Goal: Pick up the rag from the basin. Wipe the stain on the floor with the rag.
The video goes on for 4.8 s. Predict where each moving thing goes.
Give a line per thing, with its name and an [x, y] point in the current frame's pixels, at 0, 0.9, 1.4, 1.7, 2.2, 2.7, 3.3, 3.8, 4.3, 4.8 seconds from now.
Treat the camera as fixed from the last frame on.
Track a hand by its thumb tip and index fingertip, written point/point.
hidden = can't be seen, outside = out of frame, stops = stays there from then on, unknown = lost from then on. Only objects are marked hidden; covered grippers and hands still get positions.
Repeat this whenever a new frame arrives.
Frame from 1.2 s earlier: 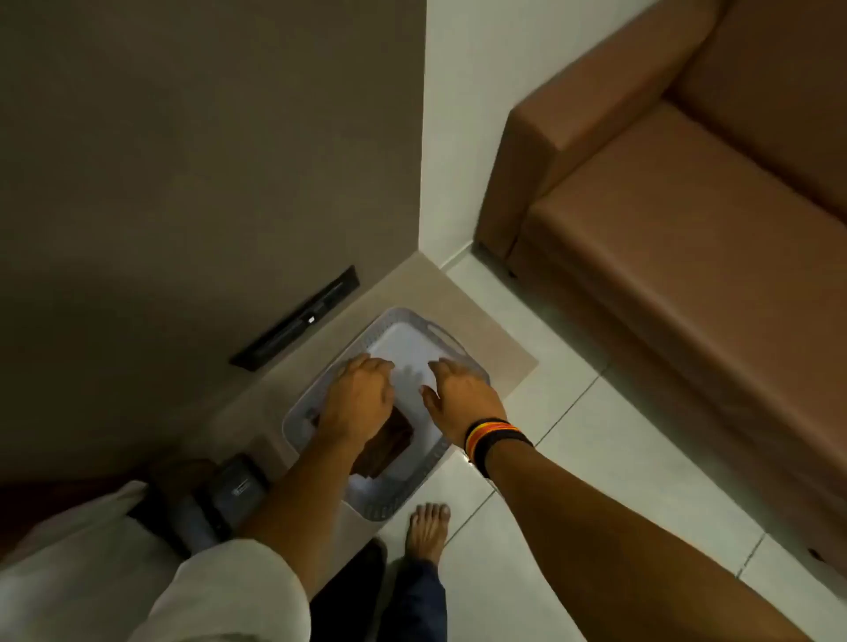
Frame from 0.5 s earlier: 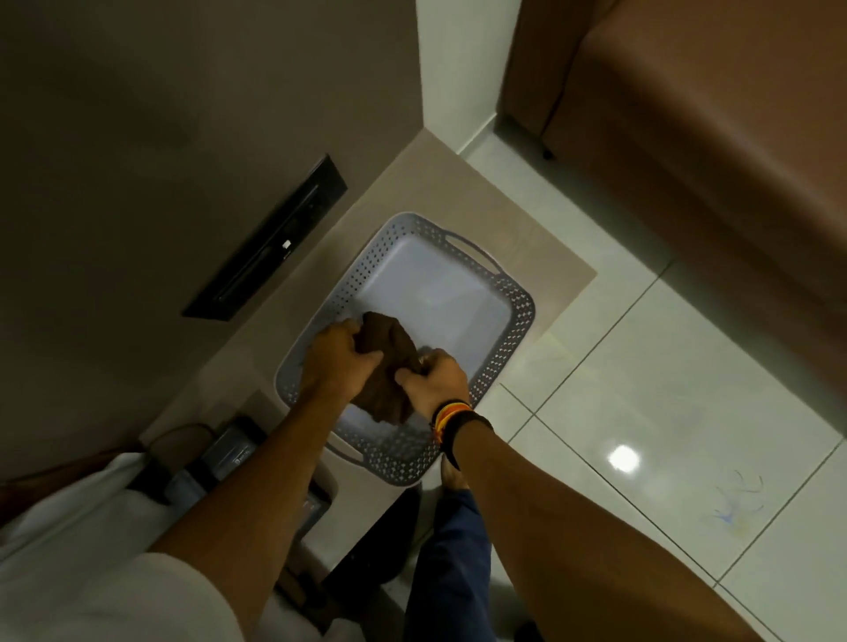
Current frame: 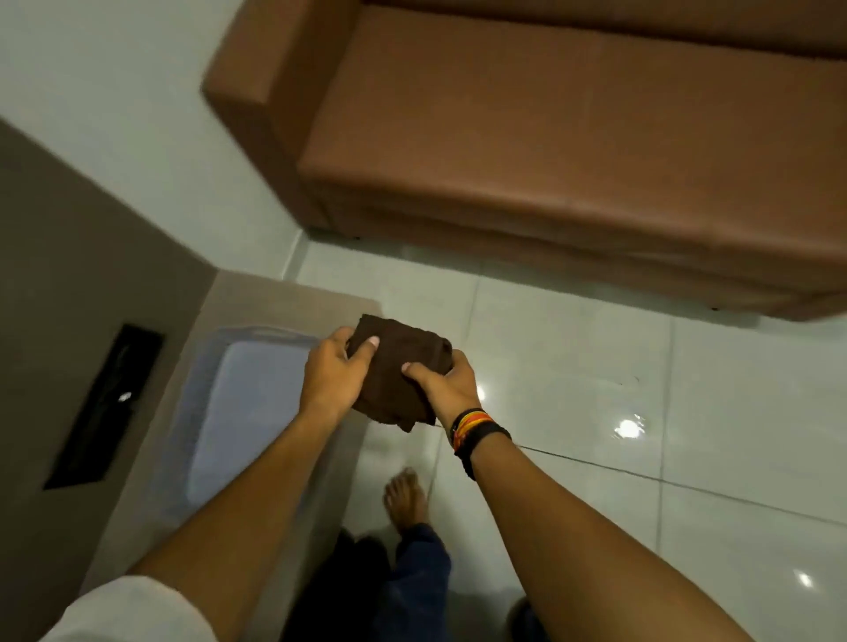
dark brown rag: [397, 371] [645, 475] [627, 459] [624, 416] [633, 390] [627, 383] [621, 369] [607, 391] [594, 442] [587, 422]
left hand: [374, 336]/[370, 344] [631, 486]/[615, 467] [595, 414]/[573, 366] [587, 427]/[575, 362] [574, 425]/[573, 362] [573, 425]/[574, 361] [572, 424]/[573, 361] [570, 425]/[572, 362] [570, 430]/[572, 370] [542, 466]/[551, 401]
right hand: [402, 363]/[424, 356] [671, 474]/[681, 465] [617, 442]/[648, 446] [607, 403]/[634, 398] [617, 378]/[643, 371] [610, 377]/[631, 362] [605, 370]/[615, 347] [591, 391]/[603, 368] [577, 440]/[589, 416] [565, 414]/[587, 395]

